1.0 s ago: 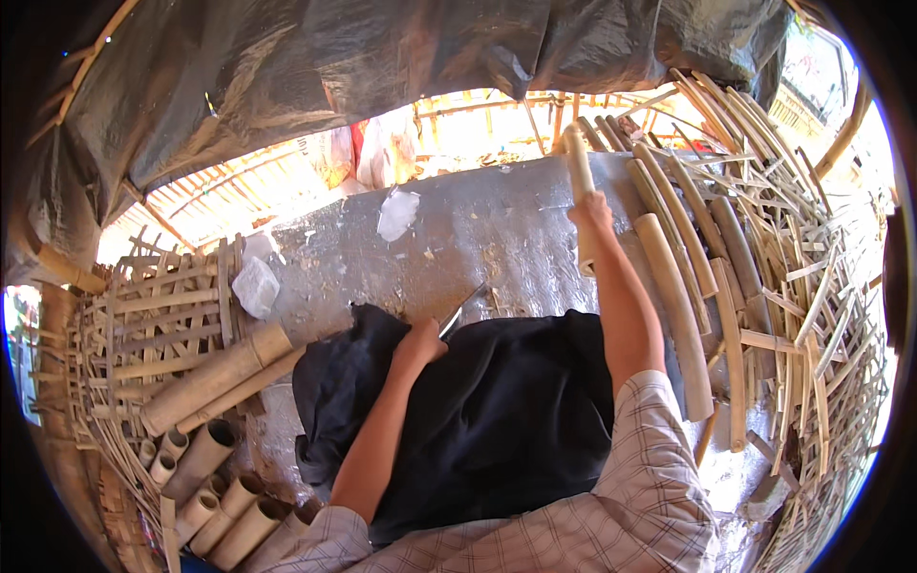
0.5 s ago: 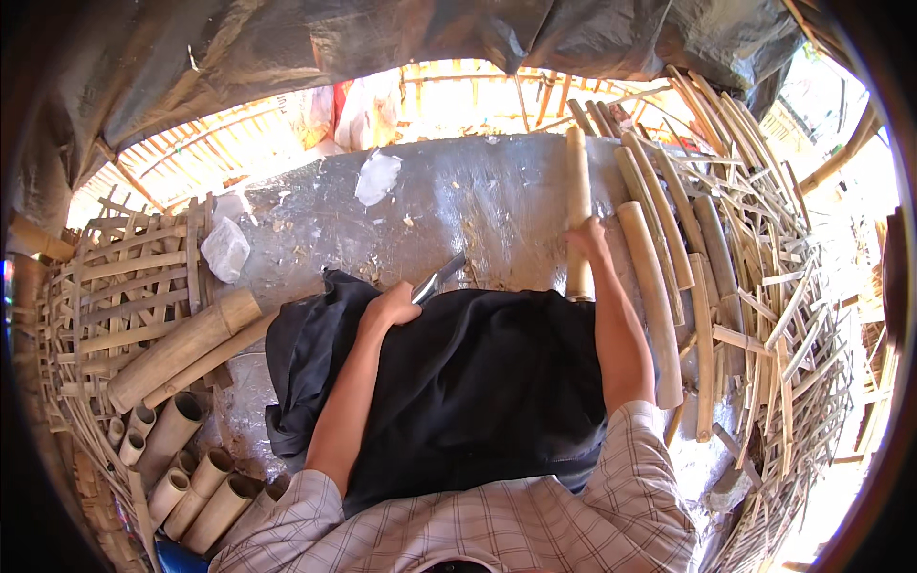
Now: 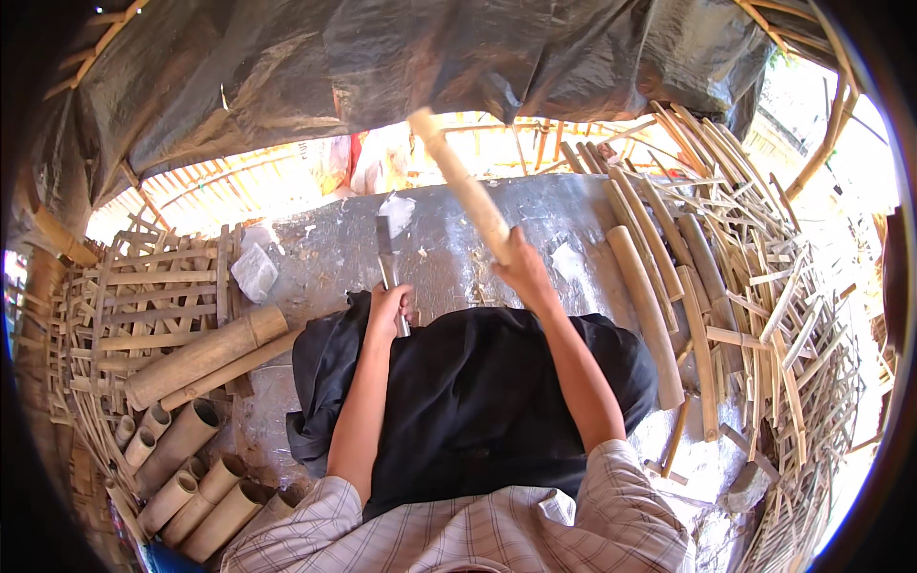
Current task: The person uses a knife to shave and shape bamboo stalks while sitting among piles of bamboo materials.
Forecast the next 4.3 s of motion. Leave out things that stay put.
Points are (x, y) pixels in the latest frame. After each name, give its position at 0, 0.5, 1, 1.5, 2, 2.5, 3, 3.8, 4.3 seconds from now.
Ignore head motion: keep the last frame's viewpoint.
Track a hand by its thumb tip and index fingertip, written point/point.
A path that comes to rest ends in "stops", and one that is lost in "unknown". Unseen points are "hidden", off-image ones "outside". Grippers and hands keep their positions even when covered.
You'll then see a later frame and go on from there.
metal knife: (390, 272) (385, 285) (411, 271) (396, 281) (369, 288) (374, 291) (382, 289) (401, 292) (414, 296)
round pale bamboo tube: (470, 196) (494, 246) (784, 322) (647, 275) (613, 422) (608, 296) stops
split bamboo stalk: (701, 351) (701, 351) (701, 351) (701, 351) (701, 351) (701, 348) (711, 325) (448, 180) (472, 180)
left hand: (408, 287)/(400, 292) (405, 283)/(392, 290) (428, 281)/(418, 286) (410, 287)/(398, 295) (388, 300)/(377, 308) (392, 300)/(381, 305) (399, 301)/(387, 308) (417, 309)/(410, 311) (425, 313)/(420, 316)
right hand: (495, 267)/(511, 241) (529, 278)/(535, 256) (725, 322)/(761, 316) (627, 389)/(644, 388) (603, 395)/(618, 384) (694, 378)/(708, 370) (688, 368)/(699, 362) (453, 268)/(462, 250) (455, 267)/(464, 256)

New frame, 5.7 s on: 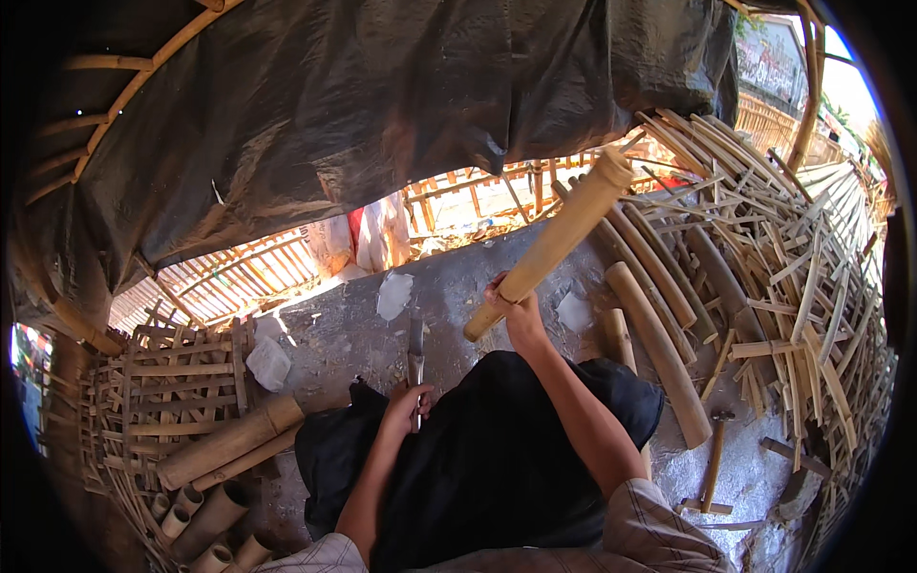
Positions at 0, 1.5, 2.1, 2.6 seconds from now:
metal knife: (415, 371) (430, 369) (436, 375) (427, 368)
split bamboo stalk: (550, 246) (468, 361) (455, 364) (453, 354)
left hand: (430, 386)/(424, 390) (443, 383)/(449, 383) (460, 386)/(455, 383) (447, 385)/(445, 386)
right hand: (490, 295)/(498, 284) (480, 320)/(462, 346) (461, 352)/(457, 355) (468, 347)/(454, 347)

